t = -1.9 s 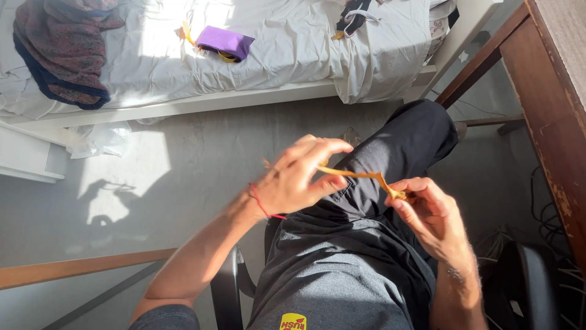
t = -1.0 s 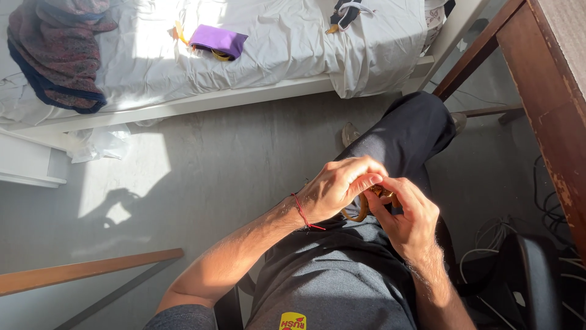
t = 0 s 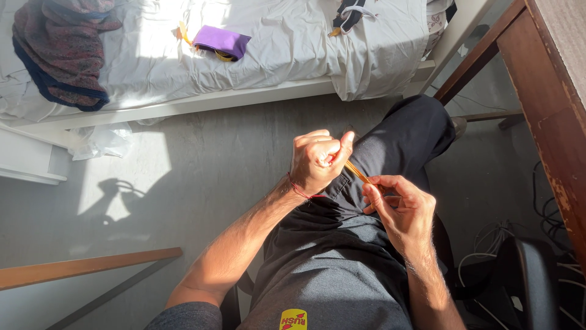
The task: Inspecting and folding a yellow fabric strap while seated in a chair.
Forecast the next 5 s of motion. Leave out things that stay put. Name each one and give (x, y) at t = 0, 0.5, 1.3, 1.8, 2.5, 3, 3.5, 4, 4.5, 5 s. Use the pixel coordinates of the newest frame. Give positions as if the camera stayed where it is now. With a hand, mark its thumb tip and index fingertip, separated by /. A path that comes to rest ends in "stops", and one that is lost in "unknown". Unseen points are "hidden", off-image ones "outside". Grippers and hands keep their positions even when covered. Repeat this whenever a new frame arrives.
yellow fabric strap: (353, 171) (340, 160) (338, 161) (366, 218) (364, 254) (365, 253) (368, 249) (364, 257) (371, 269) (379, 228)
left hand: (353, 136)/(327, 166) (328, 122)/(311, 151) (324, 123)/(302, 152) (385, 209)/(347, 212) (380, 233)/(353, 245) (377, 225)/(362, 242) (382, 218)/(356, 234) (379, 229)/(346, 233) (377, 256)/(356, 250) (389, 240)/(367, 239)
right hand: (364, 186)/(367, 183) (366, 189)/(364, 180) (371, 196)/(375, 187) (378, 206)/(380, 196) (394, 232)/(395, 226) (374, 240)/(395, 228) (389, 216)/(400, 215) (420, 218)/(419, 218) (408, 209)/(410, 203) (394, 218)/(392, 217)

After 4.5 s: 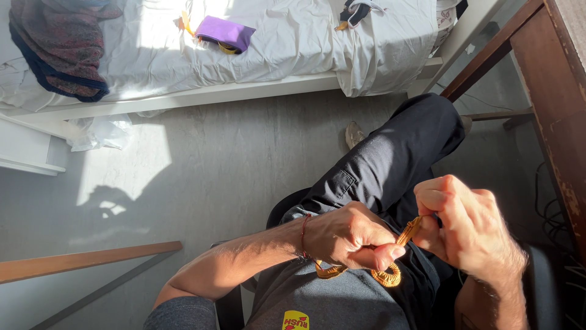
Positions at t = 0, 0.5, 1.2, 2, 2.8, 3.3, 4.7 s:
yellow fabric strap: (385, 275) (393, 232) (391, 199) (373, 179) (370, 182) (322, 245) (363, 182)
left hand: (393, 263)/(368, 254) (404, 246)/(379, 243) (367, 195)/(339, 207) (344, 168)/(325, 188) (344, 170)/(320, 191) (356, 210)/(340, 214) (347, 165)/(317, 178)
right hand: (424, 214)/(425, 208) (409, 223)/(406, 221) (485, 185)/(486, 190) (494, 210)/(477, 218) (497, 219)/(480, 223) (480, 196)/(463, 167) (448, 240)/(439, 198)

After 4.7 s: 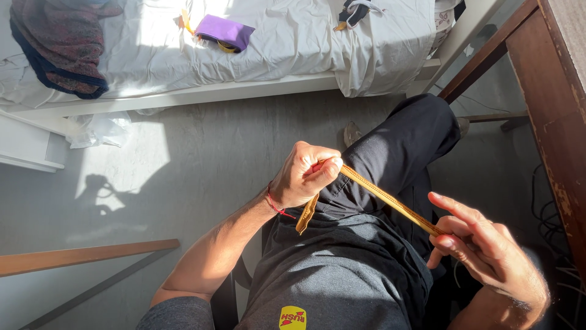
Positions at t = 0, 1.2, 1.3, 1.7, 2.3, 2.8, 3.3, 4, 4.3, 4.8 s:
yellow fabric strap: (359, 180) (381, 186) (385, 182) (386, 200) (379, 201) (356, 203) (361, 205) (378, 223) (371, 229) (382, 218)
left hand: (342, 162)/(313, 175) (376, 183)/(393, 180) (367, 181)/(390, 169) (373, 203)/(374, 199) (371, 203)/(377, 197) (374, 220)/(380, 204) (373, 227)/(361, 199) (371, 221)/(381, 216) (370, 236)/(387, 216) (374, 218)/(373, 216)
right hand: (443, 237)/(434, 195) (382, 196)/(394, 169) (384, 191)/(388, 179) (390, 207)/(390, 201) (390, 206)/(386, 204) (374, 220)/(377, 213) (381, 214)/(379, 207) (380, 223)/(370, 208) (375, 231)/(368, 225) (389, 221)/(388, 217)

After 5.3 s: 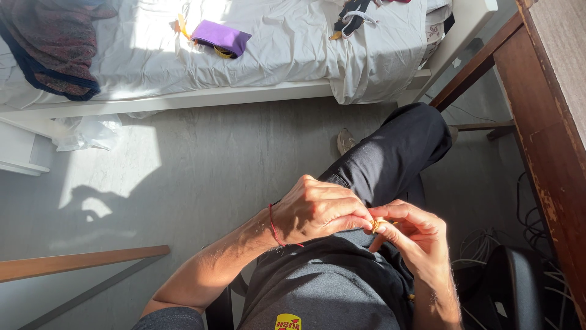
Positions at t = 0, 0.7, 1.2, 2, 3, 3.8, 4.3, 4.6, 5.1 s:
yellow fabric strap: (375, 225) (434, 223) (369, 209) (352, 167) (257, 127) (357, 183) (366, 155) (364, 145) (358, 143)
left hand: (370, 226)/(365, 220) (357, 189)/(356, 192) (357, 191)/(359, 194) (266, 110)/(269, 115) (38, 5)/(51, 12) (378, 183)/(375, 175) (368, 126)/(353, 149) (357, 116)/(353, 128) (352, 111)/(344, 120)
right hand: (376, 227)/(370, 215) (431, 216)/(430, 212) (369, 215)/(369, 210) (420, 201)/(416, 197) (424, 200)/(418, 204) (375, 190)/(377, 171) (361, 160)/(363, 160) (366, 156)/(365, 159) (365, 166)/(367, 155)

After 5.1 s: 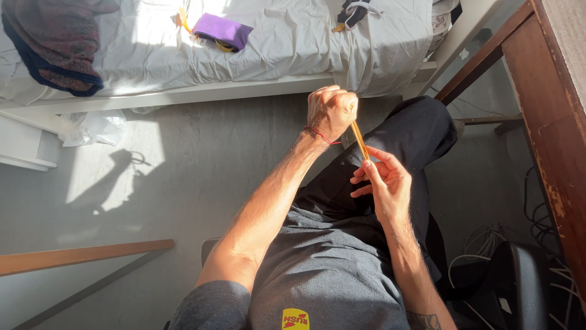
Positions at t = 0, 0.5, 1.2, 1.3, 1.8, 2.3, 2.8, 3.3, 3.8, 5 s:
yellow fabric strap: (358, 138) (344, 137) (331, 125) (325, 125) (327, 125) (368, 147) (381, 179) (389, 196) (411, 197) (391, 188)
left hand: (352, 104)/(344, 114) (334, 94)/(327, 102) (306, 59)/(301, 65) (300, 56)/(294, 63) (310, 58)/(295, 63) (337, 128)/(313, 138) (321, 165)/(302, 175) (332, 198)/(330, 196) (353, 195)/(346, 195) (306, 159)/(300, 164)
right hand: (365, 161)/(367, 150) (356, 176)/(361, 160) (350, 186)/(346, 173) (346, 190)/(340, 177) (347, 190)/(338, 171) (439, 177)/(441, 175) (513, 198)/(511, 200) (523, 216)/(517, 213) (569, 231)/(546, 225) (580, 261)/(571, 249)

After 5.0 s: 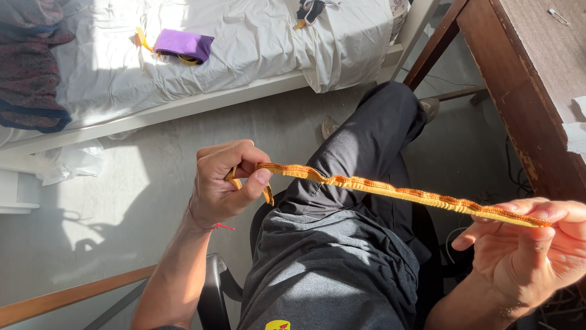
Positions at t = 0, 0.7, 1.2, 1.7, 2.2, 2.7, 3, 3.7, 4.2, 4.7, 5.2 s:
yellow fabric strap: (357, 184) (363, 203) (349, 193) (347, 186) (348, 200) (340, 199) (334, 198) (315, 213) (318, 218) (322, 216) (336, 214)
left hand: (267, 170)/(263, 175) (329, 186)/(350, 187) (341, 184)/(370, 174) (350, 205)/(357, 174) (340, 195)/(338, 195) (336, 195)/(335, 194) (340, 201)/(337, 199) (332, 223)/(331, 221) (330, 229)/(319, 210) (334, 234)/(325, 212) (332, 216)/(330, 212)
right hand: (545, 229)/(538, 217) (467, 213)/(486, 177) (355, 203)/(367, 171) (367, 194)/(366, 182) (351, 203)/(352, 192) (346, 204)/(346, 200) (346, 201)/(347, 201) (337, 226)/(338, 209) (328, 232)/(324, 217) (334, 222)/(332, 220) (341, 216)/(342, 215)

